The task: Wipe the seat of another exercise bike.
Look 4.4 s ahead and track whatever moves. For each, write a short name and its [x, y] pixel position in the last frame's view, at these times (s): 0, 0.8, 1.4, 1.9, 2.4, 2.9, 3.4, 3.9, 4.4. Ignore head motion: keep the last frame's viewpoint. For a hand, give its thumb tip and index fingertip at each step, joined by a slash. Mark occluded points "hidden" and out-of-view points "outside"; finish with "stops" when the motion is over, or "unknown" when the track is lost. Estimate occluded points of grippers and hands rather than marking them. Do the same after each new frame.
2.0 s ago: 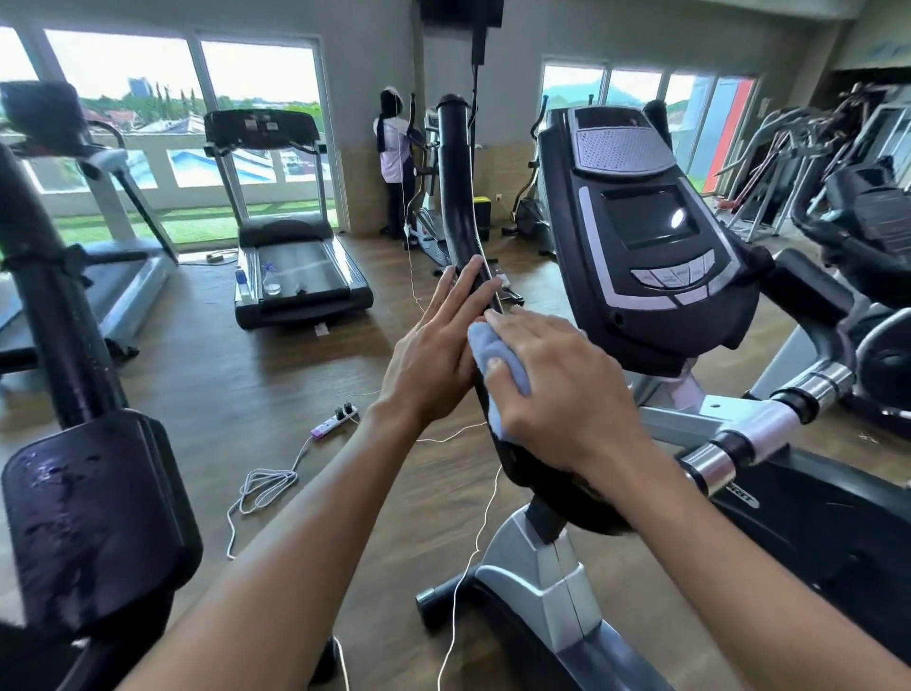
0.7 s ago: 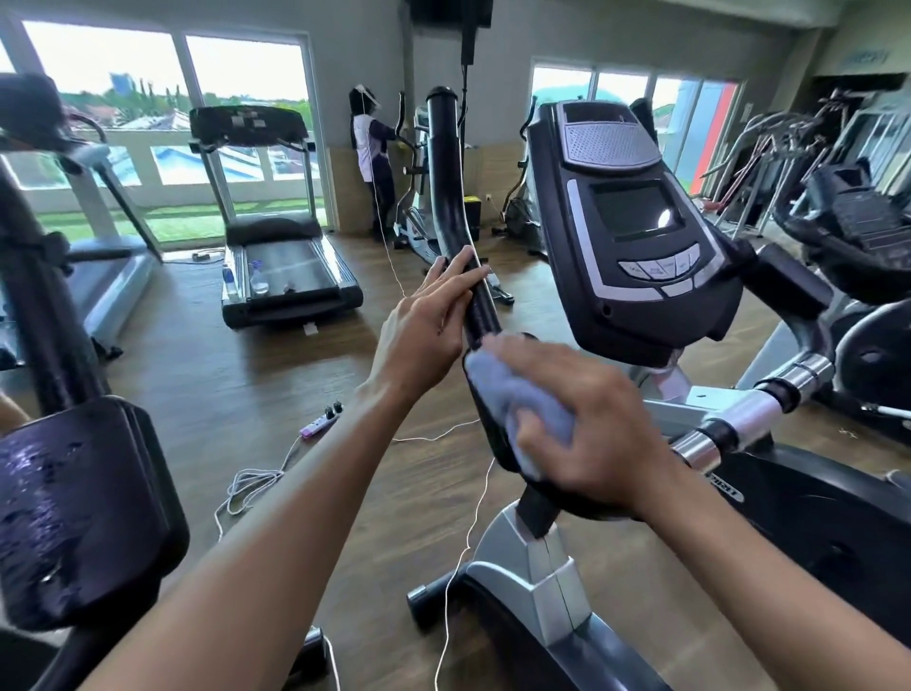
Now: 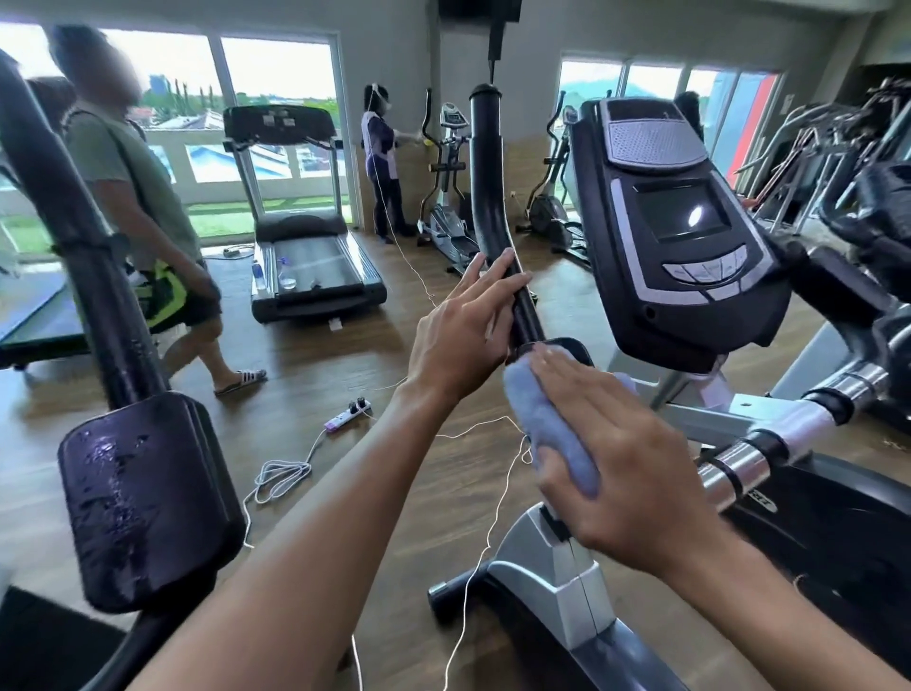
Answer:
light blue cleaning cloth: [552, 420] [531, 350] [547, 419] [564, 340] [638, 482] [634, 499] [643, 495] [716, 466] [644, 489]
left hand: [507, 298]/[526, 271] [512, 309]/[525, 271] [505, 303]/[526, 274] [504, 300]/[531, 271] [605, 314]/[601, 341] [614, 318]/[605, 365] stops
right hand: [547, 443]/[538, 360] [523, 353]/[528, 306] [544, 436]/[542, 360] [565, 323]/[553, 328] [644, 480]/[644, 448] [640, 488]/[638, 494] [640, 443]/[658, 479] [765, 436]/[752, 462] [652, 475]/[645, 478]

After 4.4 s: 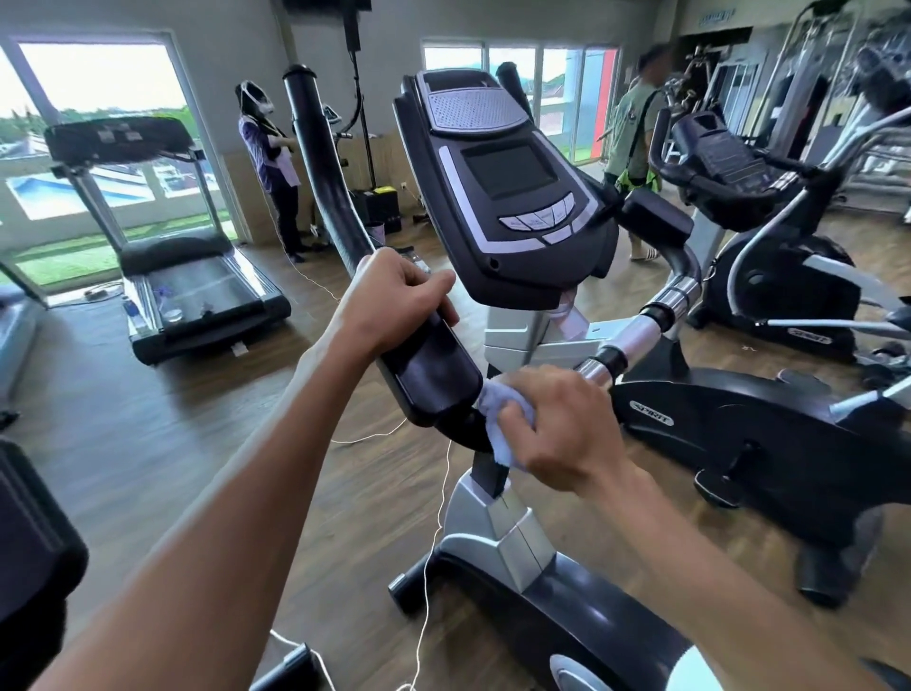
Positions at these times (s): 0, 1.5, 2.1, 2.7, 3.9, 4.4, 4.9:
light blue cleaning cloth: [504, 416] [593, 355] [513, 408] [512, 421] [521, 393] [575, 373] [650, 299]
left hand: [450, 274]/[458, 315] [458, 232]/[453, 241] [462, 231]/[442, 251] [466, 296]/[451, 315] [459, 257]/[453, 293] [500, 202]/[419, 193] [484, 189]/[400, 194]
right hand: [504, 402]/[506, 408] [610, 339]/[593, 350] [509, 392]/[524, 411] [484, 360]/[508, 391] [539, 347]/[554, 391] [589, 356]/[566, 359] [665, 262]/[650, 284]

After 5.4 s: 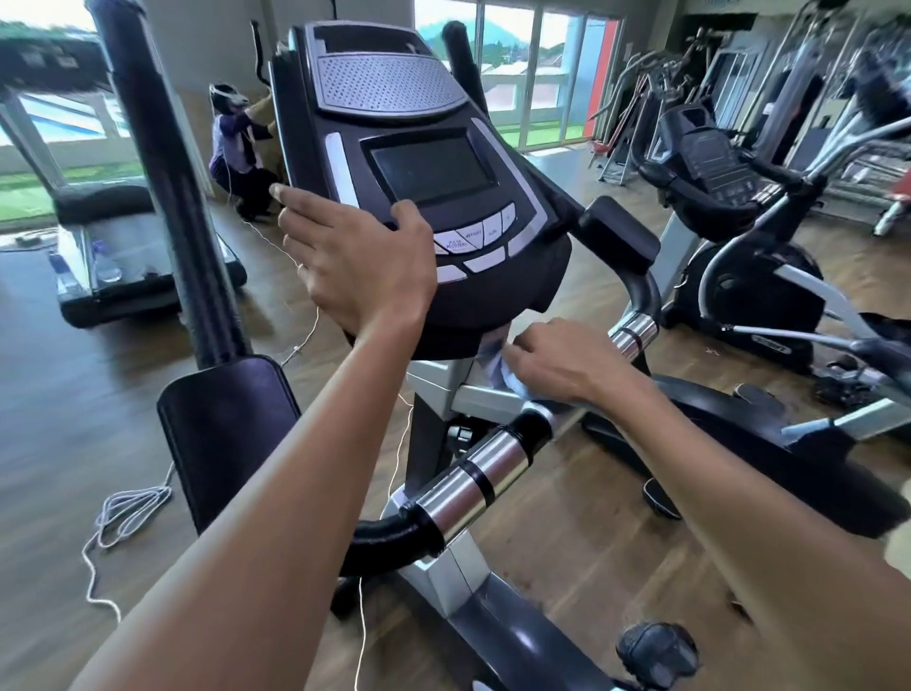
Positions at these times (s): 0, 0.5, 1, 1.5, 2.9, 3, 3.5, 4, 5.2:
light blue cleaning cloth: [512, 373] [543, 424] [539, 393] [380, 547] [204, 512] [193, 464] [254, 354] [272, 382] [286, 416]
left hand: [389, 199]/[269, 190] [395, 214]/[271, 187] [406, 230]/[286, 189] [218, 306]/[220, 333] [97, 375]/[121, 354] [109, 371]/[108, 355] [300, 381]/[201, 302] [331, 406]/[205, 299] [338, 481]/[333, 443]
right hand: [510, 345]/[527, 367] [539, 437]/[511, 409] [542, 365]/[558, 392] [343, 488]/[382, 503] [184, 507]/[205, 394] [149, 419]/[175, 333] [344, 352]/[302, 334] [361, 429]/[377, 478] [364, 451]/[383, 448]

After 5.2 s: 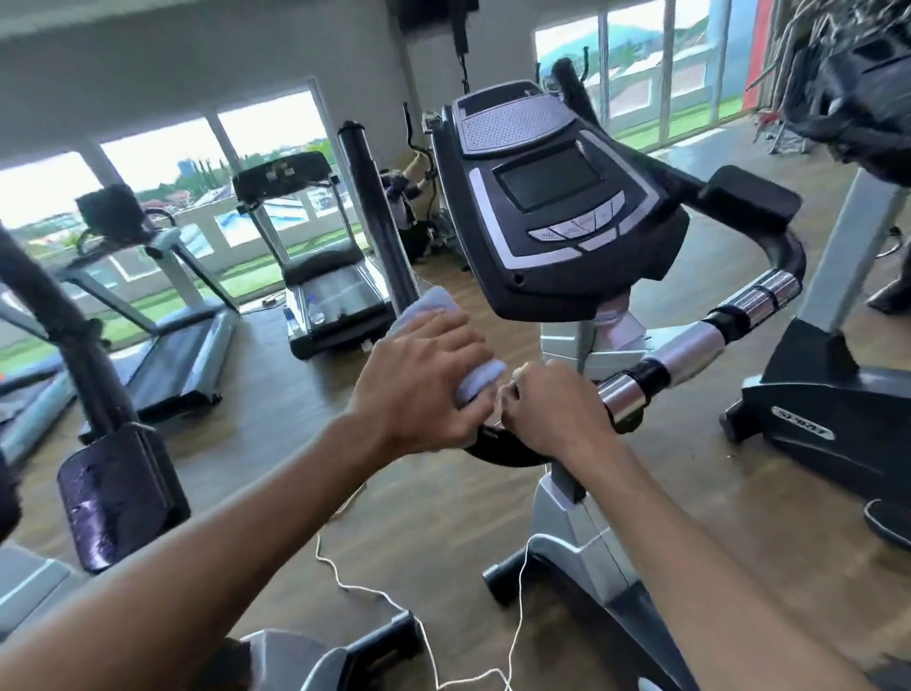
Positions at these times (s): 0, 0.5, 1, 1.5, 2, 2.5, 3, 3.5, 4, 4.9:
light blue cleaning cloth: [455, 349] [467, 388] [480, 393] [480, 374] [474, 405] [438, 377] [414, 324] [423, 383] [421, 378] [422, 316]
left hand: [490, 389]/[486, 371] [493, 397]/[505, 370] [513, 412]/[510, 396] [513, 374]/[504, 373] [503, 424]/[507, 402] [462, 389]/[451, 350] [459, 306]/[404, 283] [476, 377]/[427, 346] [480, 386]/[433, 344] [419, 280]/[414, 300]
right hand: [507, 385]/[522, 388] [524, 391]/[524, 409] [545, 417]/[549, 428] [552, 418]/[556, 427] [558, 421]/[555, 430] [555, 428]/[547, 432] [554, 422]/[542, 428] [549, 422]/[538, 429] [545, 425]/[535, 428] [535, 416]/[520, 429]

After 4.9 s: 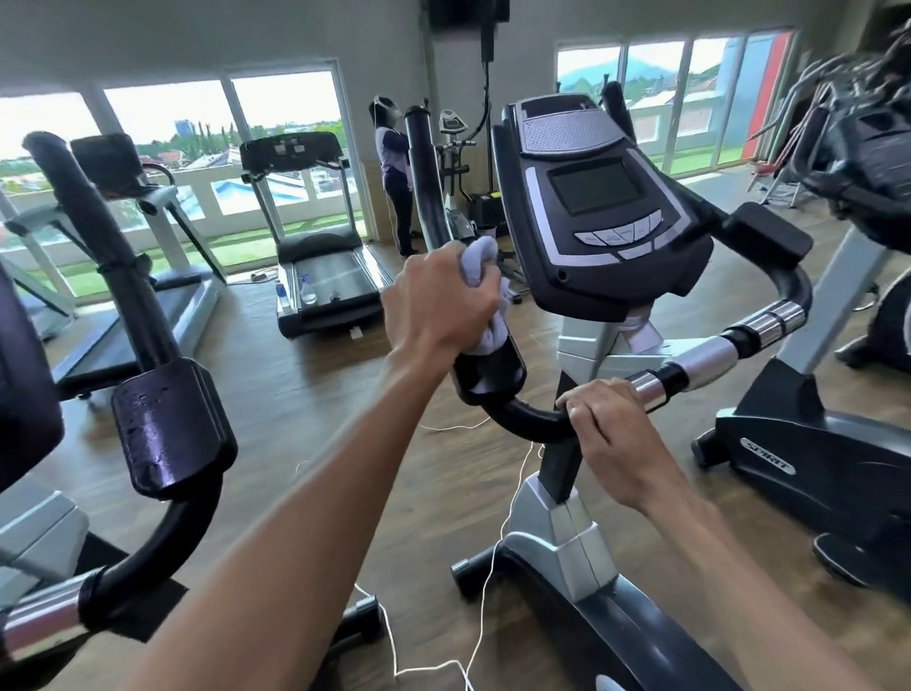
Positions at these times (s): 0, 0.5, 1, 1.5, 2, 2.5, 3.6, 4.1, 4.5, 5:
light blue cleaning cloth: [484, 292] [700, 418] outside outside outside outside outside outside outside outside
left hand: [489, 258]/[478, 277] [708, 361]/[696, 410] outside outside outside outside outside outside outside [791, 631]/outside
right hand: [576, 399]/[555, 412] [783, 450]/[688, 410] outside/[898, 625] outside outside outside outside outside outside outside

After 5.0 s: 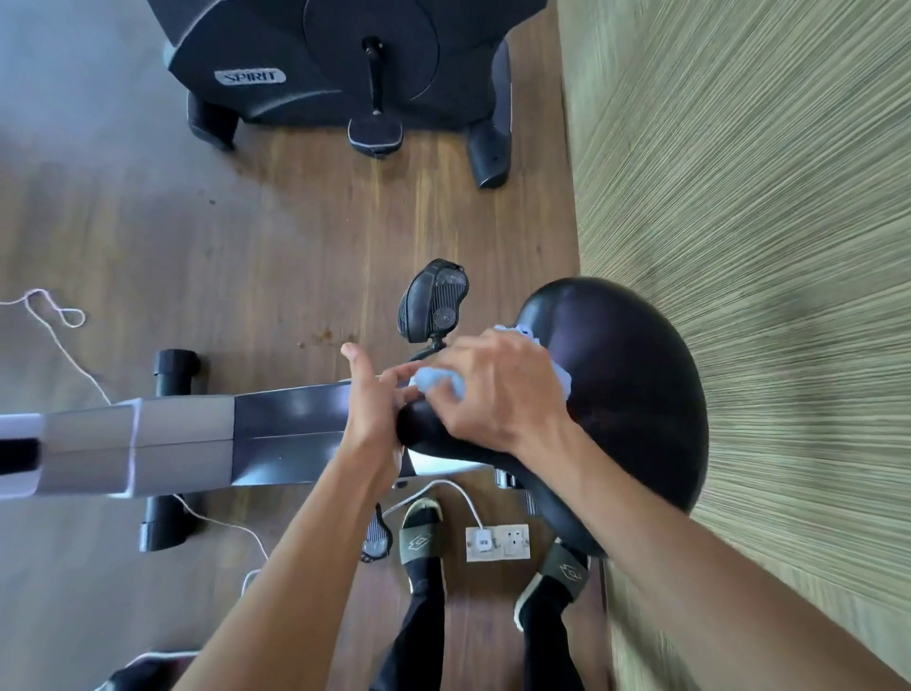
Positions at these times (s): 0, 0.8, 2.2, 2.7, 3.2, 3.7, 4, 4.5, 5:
light blue cleaning cloth: [477, 373] [495, 391] [597, 301] [570, 297] [643, 351] [636, 417] [571, 503] [563, 436] [656, 365]
left hand: [349, 339]/[424, 368] [276, 352]/[376, 366] [354, 334]/[425, 352] [355, 334]/[433, 353] [364, 332]/[429, 354] [402, 323]/[444, 364] [421, 335]/[437, 394] [437, 347]/[420, 387] [434, 341]/[425, 386]
right hand: [446, 382]/[456, 390] [489, 412]/[470, 374] [595, 308]/[593, 269] [568, 303]/[562, 280] [649, 361]/[659, 319] [633, 431]/[648, 389] [553, 521]/[535, 482] [525, 444]/[533, 388] [653, 375]/[677, 336]

